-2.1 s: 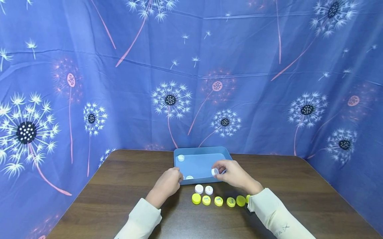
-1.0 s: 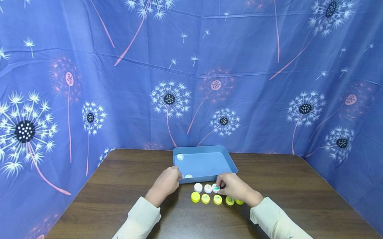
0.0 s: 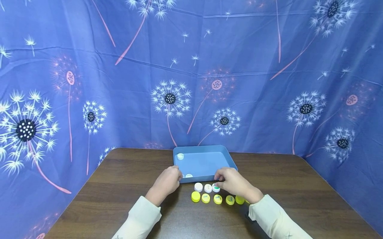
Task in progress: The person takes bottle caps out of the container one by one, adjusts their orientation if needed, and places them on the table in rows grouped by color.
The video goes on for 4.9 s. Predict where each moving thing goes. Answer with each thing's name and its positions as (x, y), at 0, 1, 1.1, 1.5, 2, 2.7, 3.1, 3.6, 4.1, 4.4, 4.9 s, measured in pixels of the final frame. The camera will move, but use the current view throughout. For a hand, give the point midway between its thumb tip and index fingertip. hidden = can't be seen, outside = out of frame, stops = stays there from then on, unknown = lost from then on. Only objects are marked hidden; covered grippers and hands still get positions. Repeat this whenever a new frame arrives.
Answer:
white bottle cap: (189, 176) (189, 176) (189, 176) (189, 176) (187, 175) hidden hidden hidden (195, 164) (202, 165) (221, 177)
right hand: (218, 184) (202, 166) (199, 165) (192, 169) (190, 176) (192, 178) (193, 177) (194, 177) (196, 167) (203, 167) (224, 179)

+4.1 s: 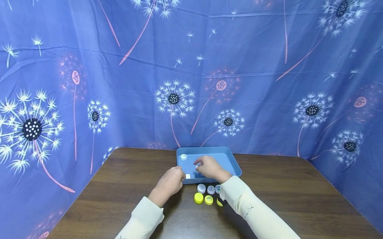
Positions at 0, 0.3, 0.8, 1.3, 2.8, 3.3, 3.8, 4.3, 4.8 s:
white bottle cap: (198, 165) (206, 166) (225, 178) (232, 192) stops
right hand: (199, 168) (206, 168) (228, 181) (236, 196) (235, 195) (227, 178) (204, 170) (191, 175) (191, 178)

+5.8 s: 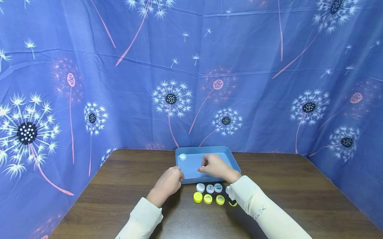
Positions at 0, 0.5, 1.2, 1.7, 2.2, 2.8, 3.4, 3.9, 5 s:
white bottle cap: (208, 177) (232, 180) (239, 189) stops
right hand: (204, 171) (236, 183) (242, 192) (241, 192) (242, 192) (230, 170) (193, 150) (184, 156) (185, 160)

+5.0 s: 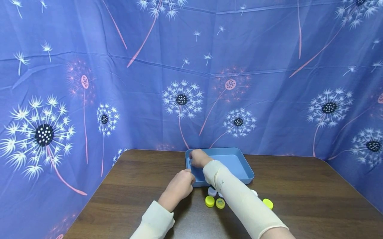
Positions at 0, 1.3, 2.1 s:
white bottle cap: (191, 160) (252, 171) (267, 192)
right hand: (195, 162) (252, 173) (270, 196)

